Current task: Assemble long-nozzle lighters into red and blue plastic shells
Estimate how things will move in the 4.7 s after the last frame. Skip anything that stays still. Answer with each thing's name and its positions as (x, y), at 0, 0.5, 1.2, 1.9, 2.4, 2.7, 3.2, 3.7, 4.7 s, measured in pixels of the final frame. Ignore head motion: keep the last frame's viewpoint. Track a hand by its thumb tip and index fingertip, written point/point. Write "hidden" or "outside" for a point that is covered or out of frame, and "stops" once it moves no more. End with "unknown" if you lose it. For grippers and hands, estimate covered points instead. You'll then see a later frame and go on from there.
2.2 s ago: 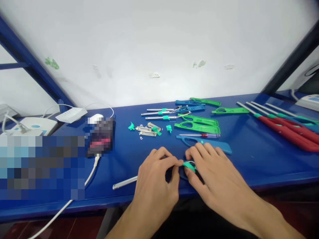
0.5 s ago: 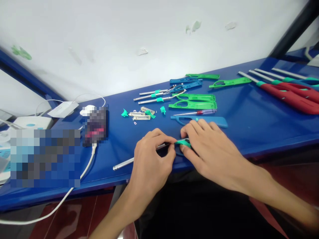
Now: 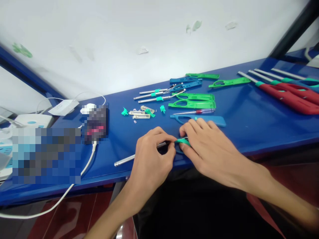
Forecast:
partly assembled blue long-nozzle lighter: (180, 141) (182, 141) (182, 142) (182, 142) (185, 143) (187, 142) (183, 139) (180, 137) (181, 138)
left hand: (170, 142)/(180, 144) (174, 148)/(182, 141) (178, 148)/(178, 148) (172, 140)/(177, 144) (167, 140)/(176, 145) (168, 136)/(175, 144) (170, 133)/(175, 134) (170, 129)/(174, 136) (167, 131)/(175, 135)
right hand: (183, 142)/(182, 141) (184, 142)/(183, 140) (184, 143)/(184, 142) (183, 142)/(182, 138) (195, 148)/(191, 137) (196, 147)/(193, 136) (194, 147)/(184, 136) (190, 145)/(180, 133) (191, 146)/(182, 133)

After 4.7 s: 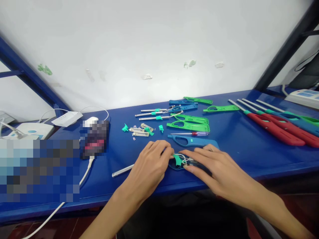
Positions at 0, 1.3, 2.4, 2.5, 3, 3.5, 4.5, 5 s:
left hand: (164, 151)/(172, 156) (160, 154)/(171, 158) (162, 153)/(171, 160) (162, 154)/(171, 159) (162, 155)/(172, 158) (167, 164)/(175, 154) (162, 161)/(171, 160) (162, 162)/(171, 161)
right hand: (187, 169)/(179, 154) (192, 173)/(171, 164) (190, 171)/(175, 165) (190, 171)/(175, 164) (190, 170)/(174, 163) (194, 172)/(175, 158) (193, 184)/(171, 164) (193, 183)/(171, 164)

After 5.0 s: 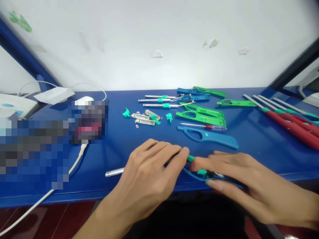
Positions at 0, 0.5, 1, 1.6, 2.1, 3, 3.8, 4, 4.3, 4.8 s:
partly assembled blue long-nozzle lighter: (190, 160) (189, 160) (189, 161) (189, 159) (189, 162) (190, 161) (186, 158) (186, 157) (185, 155) (189, 154)
left hand: (176, 157)/(187, 156) (176, 158)/(186, 159) (178, 157)/(186, 159) (170, 156)/(182, 157) (174, 158)/(183, 162) (174, 155)/(181, 156) (176, 154)/(183, 153) (177, 154)/(183, 153) (177, 153)/(181, 146) (182, 158)/(199, 158)
right hand: (210, 183)/(186, 160) (211, 185)/(187, 160) (215, 186)/(193, 158) (215, 188)/(190, 163) (212, 189)/(186, 164) (191, 184)/(187, 156) (204, 173)/(184, 165) (202, 176)/(183, 164) (204, 170)/(194, 148) (205, 168)/(198, 154)

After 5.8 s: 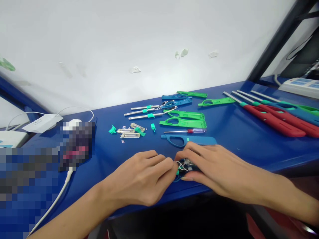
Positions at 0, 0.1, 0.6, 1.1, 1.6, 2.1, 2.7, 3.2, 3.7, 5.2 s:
partly assembled blue long-nozzle lighter: (178, 169) (179, 168) (183, 168) (181, 168) (182, 168) (186, 165) (177, 164) (178, 164) (175, 165) (158, 163)
left hand: (174, 170)/(172, 172) (175, 171)/(173, 173) (179, 170)/(173, 176) (175, 169)/(173, 171) (173, 168)/(172, 171) (180, 167)/(179, 170) (168, 165)/(173, 165) (173, 164)/(175, 166) (167, 164)/(176, 162) (123, 171)/(147, 155)
right hand: (185, 179)/(176, 161) (184, 179)/(176, 161) (185, 178)/(178, 165) (185, 179)/(175, 163) (185, 179)/(176, 163) (183, 180)/(179, 167) (185, 172)/(175, 162) (185, 173)/(174, 163) (186, 170)/(173, 163) (183, 175)/(163, 162)

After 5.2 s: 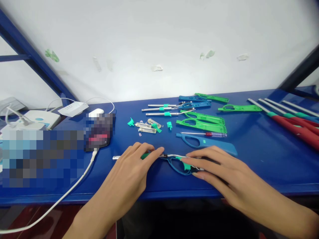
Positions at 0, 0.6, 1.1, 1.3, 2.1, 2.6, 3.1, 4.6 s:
partly assembled blue long-nozzle lighter: (174, 159) (174, 158) (174, 158) (173, 158) (170, 158) (166, 158) (164, 157) (171, 159)
left hand: (140, 160)/(163, 150) (144, 159)/(167, 149) (151, 158)/(166, 150) (153, 158)/(165, 153) (154, 160)/(164, 153) (153, 160)/(159, 160) (151, 159)/(155, 167) (148, 159)/(165, 154)
right hand: (199, 174)/(180, 158) (199, 175)/(180, 158) (199, 175)/(180, 158) (192, 172)/(177, 154) (180, 164)/(172, 156) (173, 157)/(167, 159) (175, 159)/(167, 159) (191, 170)/(176, 161)

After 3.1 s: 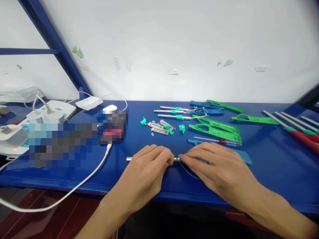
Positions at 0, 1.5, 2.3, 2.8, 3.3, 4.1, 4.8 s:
partly assembled blue long-nozzle lighter: (178, 159) (185, 162) (185, 161) (186, 162) (191, 163) (194, 166) (197, 166)
left hand: (165, 160)/(169, 168) (161, 160)/(179, 156) (153, 159)/(177, 155) (154, 161)/(175, 154) (176, 164)/(190, 156) (186, 159)/(191, 165) (195, 170)/(206, 170)
right hand: (191, 162)/(181, 162) (206, 175)/(190, 165) (205, 175)/(190, 164) (204, 177)/(189, 164) (205, 177)/(189, 161) (206, 173)/(189, 161) (201, 172)/(191, 154)

